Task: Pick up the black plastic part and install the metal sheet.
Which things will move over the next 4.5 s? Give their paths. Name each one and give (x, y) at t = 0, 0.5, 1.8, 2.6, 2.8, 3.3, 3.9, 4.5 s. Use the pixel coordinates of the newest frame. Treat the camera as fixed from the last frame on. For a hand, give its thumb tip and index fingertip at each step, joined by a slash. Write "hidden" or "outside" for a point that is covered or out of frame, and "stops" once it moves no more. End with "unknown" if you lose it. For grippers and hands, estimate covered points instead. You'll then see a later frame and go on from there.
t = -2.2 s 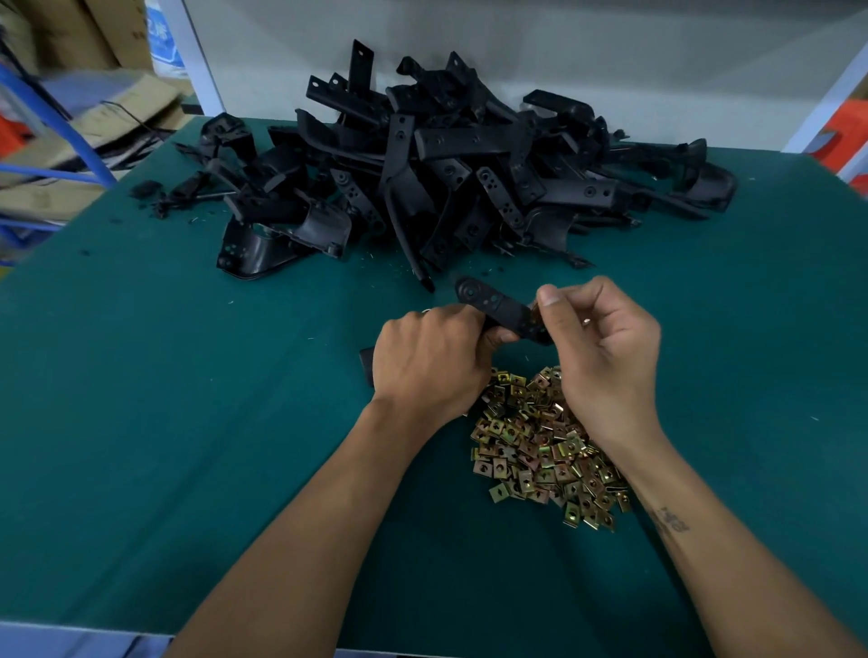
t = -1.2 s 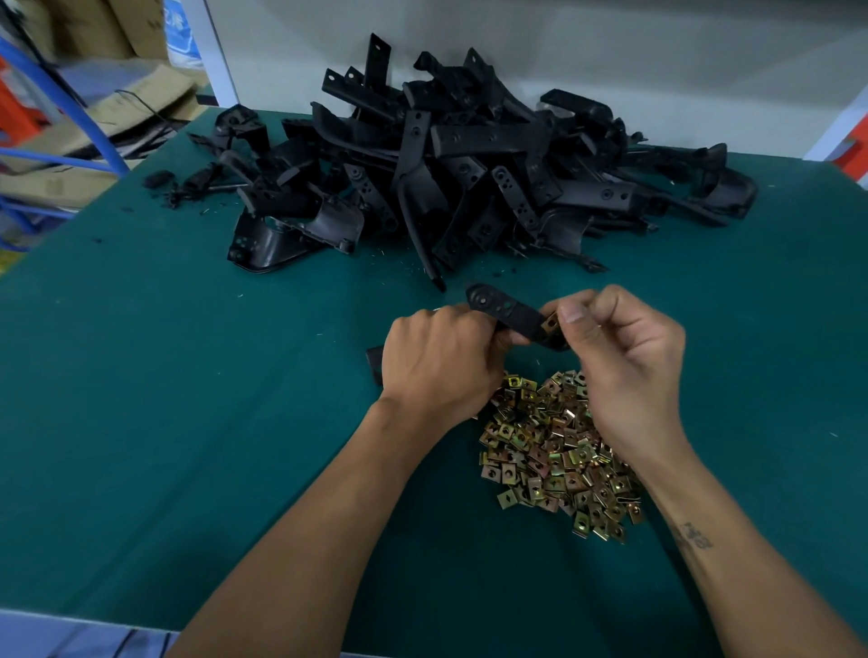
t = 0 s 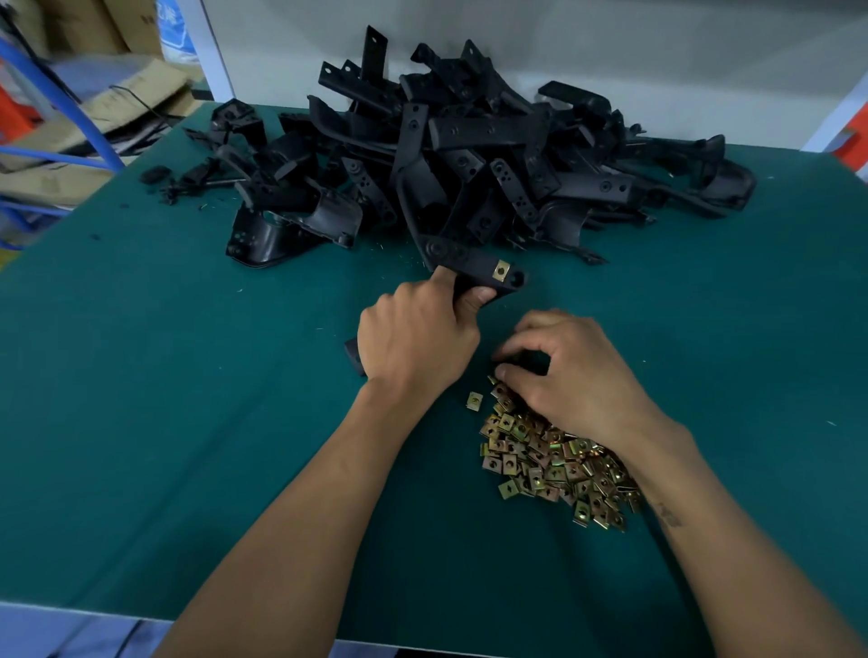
black plastic bracket: (464, 271) (485, 292) (514, 308) (512, 305) (513, 304) (517, 307) (509, 306) (508, 299)
small brass metal clip: (500, 271) (522, 296) (553, 326) (549, 324) (550, 324) (555, 324) hidden hidden
small brass metal clip: (498, 366) (572, 288) (552, 298) (544, 295) (542, 293) (560, 295) (534, 314) (534, 310)
left hand: (485, 279)/(446, 297) (512, 300)/(465, 312) (541, 326)/(495, 330) (538, 326)/(501, 321) (535, 320)/(501, 320) (539, 326)/(497, 325) (526, 327)/(495, 329) (532, 322)/(499, 338)
right hand: (490, 364)/(491, 356) (584, 280)/(568, 279) (557, 314)/(555, 283) (556, 291)/(543, 279) (556, 295)/(544, 282) (564, 307)/(566, 283) (545, 306)/(526, 301) (548, 300)/(535, 290)

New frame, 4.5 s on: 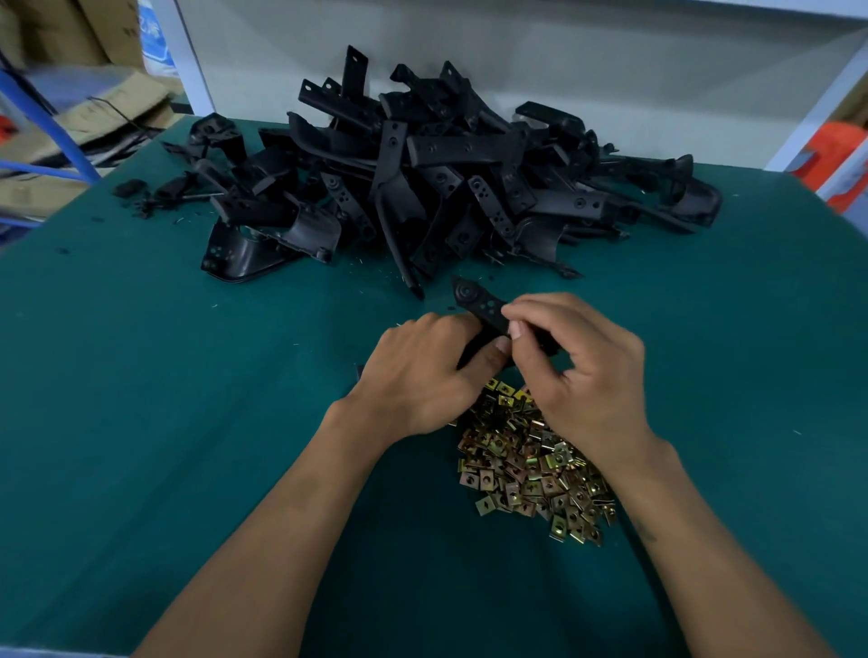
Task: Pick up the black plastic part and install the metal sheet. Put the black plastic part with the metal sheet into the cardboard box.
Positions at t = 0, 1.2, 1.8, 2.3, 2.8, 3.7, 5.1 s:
black plastic bracket: (486, 315) (504, 325) (502, 327) (505, 330) (499, 336) outside hidden
small brass metal clip: hidden (542, 353) (541, 356) (543, 357) (540, 362) outside hidden
small brass metal clip: (510, 326) (528, 300) (517, 310) (521, 310) (508, 332) outside hidden
left hand: (508, 337)/(477, 353) (530, 347)/(480, 355) (523, 347)/(478, 349) (529, 348)/(479, 350) (525, 349)/(470, 363) outside (485, 305)/(512, 315)
right hand: (524, 315)/(511, 306) (535, 301)/(536, 285) (520, 312)/(533, 302) (522, 308)/(534, 304) (517, 314)/(513, 332) (867, 569)/outside outside

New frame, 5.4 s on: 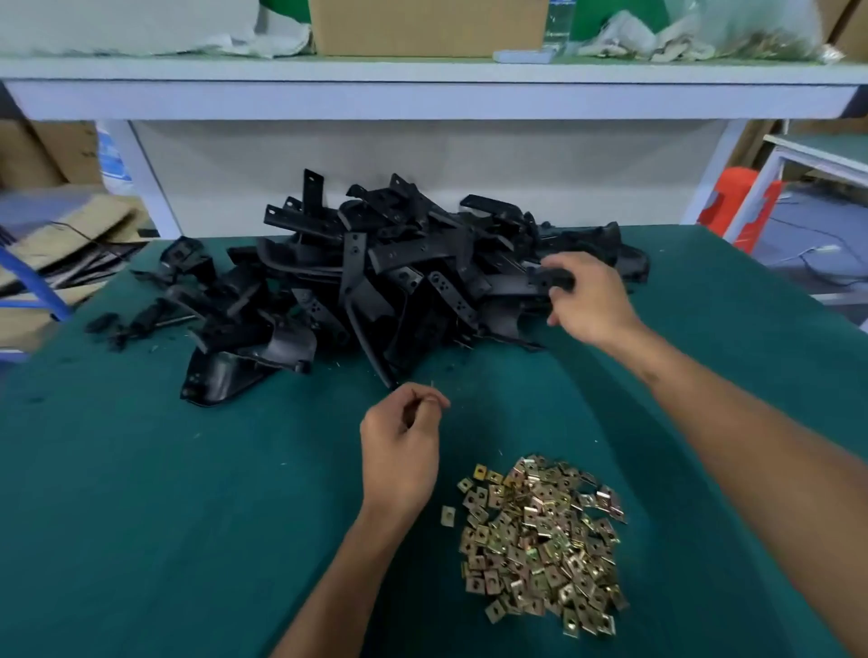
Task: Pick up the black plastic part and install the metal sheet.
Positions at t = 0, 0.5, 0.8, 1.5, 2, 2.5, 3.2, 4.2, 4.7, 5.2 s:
black plastic bracket: (518, 285) (498, 268) (542, 257) (385, 332) (313, 385) (426, 388) (436, 400) (441, 406) (441, 403) (442, 399)
small brass metal clip: hidden hidden hidden hidden hidden (468, 466) (516, 368) (500, 379) (504, 373) (489, 385)
left hand: (428, 398)/(450, 408) (416, 397)/(436, 402) (417, 397)/(440, 402) (394, 364)/(434, 361) (273, 365)/(351, 392) (439, 397)/(414, 418) (456, 411)/(420, 410) (463, 416)/(426, 404) stops
right hand: (558, 288)/(540, 263) (529, 250)/(543, 266) (582, 228)/(593, 252) (445, 398)/(446, 406) (535, 337)/(531, 335) (462, 477)/(461, 457) (515, 373)/(506, 360) (501, 378)/(504, 360) (508, 376)/(500, 360) (490, 385)/(486, 373)

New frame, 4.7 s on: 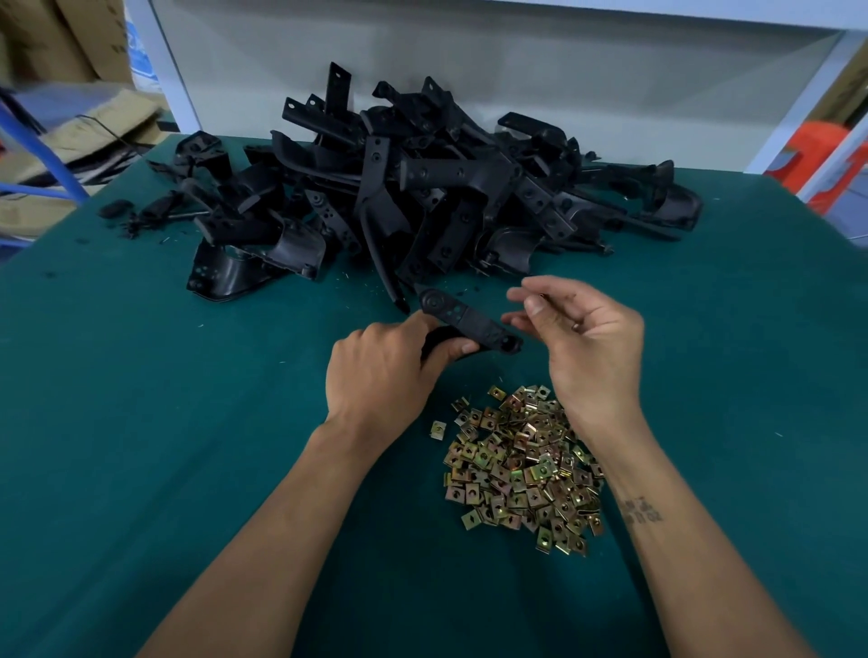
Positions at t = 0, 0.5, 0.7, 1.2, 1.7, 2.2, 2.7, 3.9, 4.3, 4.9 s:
black plastic bracket: (453, 323) (455, 319) (454, 318) (453, 318) (450, 316) (443, 315) (444, 317) (437, 300) (462, 325) (471, 329)
small brass metal clip: (525, 298) (506, 307) (502, 309) (503, 316) (500, 320) (494, 319) (493, 321) (473, 303) (501, 335) (507, 345)
small brass metal clip: hidden hidden hidden hidden hidden hidden hidden (486, 390) (522, 309) (518, 295)
left hand: (473, 336)/(438, 327) (473, 330)/(437, 323) (472, 329)/(436, 325) (472, 330)/(434, 327) (473, 331)/(438, 323) (466, 325)/(437, 323) (468, 325)/(440, 325) (451, 315)/(419, 326) (477, 338)/(447, 329) (483, 343)/(453, 333)
right hand: (528, 303)/(522, 284) (507, 308)/(505, 293) (501, 310)/(498, 297) (504, 316)/(508, 307) (502, 314)/(501, 302) (493, 311)/(497, 308) (513, 298)/(509, 333) (478, 389)/(487, 389) (520, 309)/(524, 303) (521, 298)/(516, 291)

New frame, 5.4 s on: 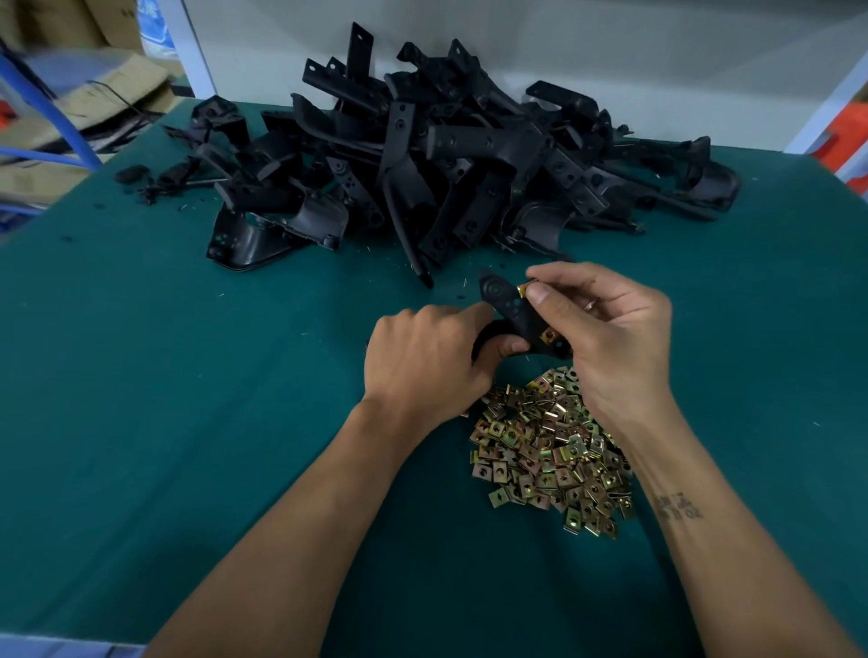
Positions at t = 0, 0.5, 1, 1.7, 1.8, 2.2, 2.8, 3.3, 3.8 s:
black plastic bracket: (510, 313) (509, 313) (504, 312) (503, 308) (502, 308) (506, 313) (506, 319) (489, 315) (492, 319)
small brass metal clip: (523, 289) (523, 288) (517, 287) (515, 289) (514, 289) (519, 295) (511, 301) (501, 303) (498, 316)
left hand: (527, 329)/(489, 320) (526, 331)/(490, 321) (523, 327)/(489, 317) (523, 327)/(491, 320) (520, 325)/(488, 322) (511, 316)/(474, 335) (510, 316)/(476, 335) (495, 315)/(462, 343) (473, 330)/(451, 351)
right hand: (527, 289)/(533, 270) (526, 287)/(529, 267) (524, 287)/(532, 284) (525, 281)/(530, 276) (524, 281)/(531, 278) (528, 289)/(532, 289) (535, 305)/(529, 286) (503, 327)/(511, 305) (482, 336)/(498, 315)

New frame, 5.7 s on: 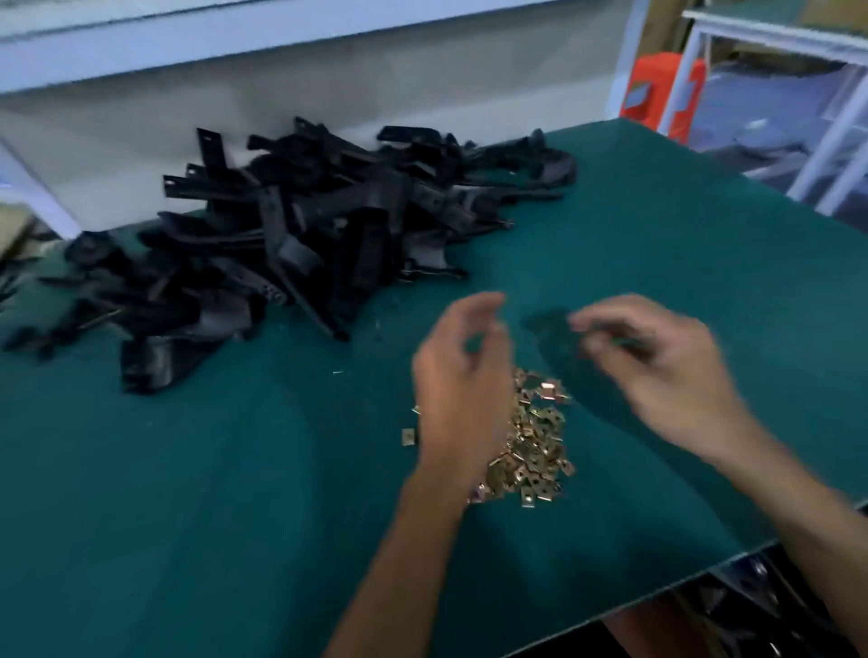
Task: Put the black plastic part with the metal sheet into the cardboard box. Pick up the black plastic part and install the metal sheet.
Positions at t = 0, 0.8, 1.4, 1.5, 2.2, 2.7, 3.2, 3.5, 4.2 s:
black plastic bracket: (427, 252) (419, 221) (355, 274) (311, 278) (350, 342) (352, 348) stops
small brass metal clip: hidden hidden hidden hidden (472, 373) (454, 358) (456, 323) (448, 313) (417, 333)
left hand: (493, 326)/(504, 299) (380, 334)/(386, 309) (346, 284)/(351, 277) (310, 285)/(308, 287) (361, 310)/(361, 330) (381, 339)/(370, 332) (379, 333)/(375, 331) (373, 317)/(369, 337) (397, 342)/(397, 309)
right hand: (587, 336)/(571, 320) (425, 229)/(443, 215) (414, 250)/(412, 251) (443, 276)/(441, 281) (473, 379)/(456, 370) (456, 362)/(454, 351) (459, 329)/(449, 310) (454, 325)/(442, 302) (422, 337)/(420, 311)

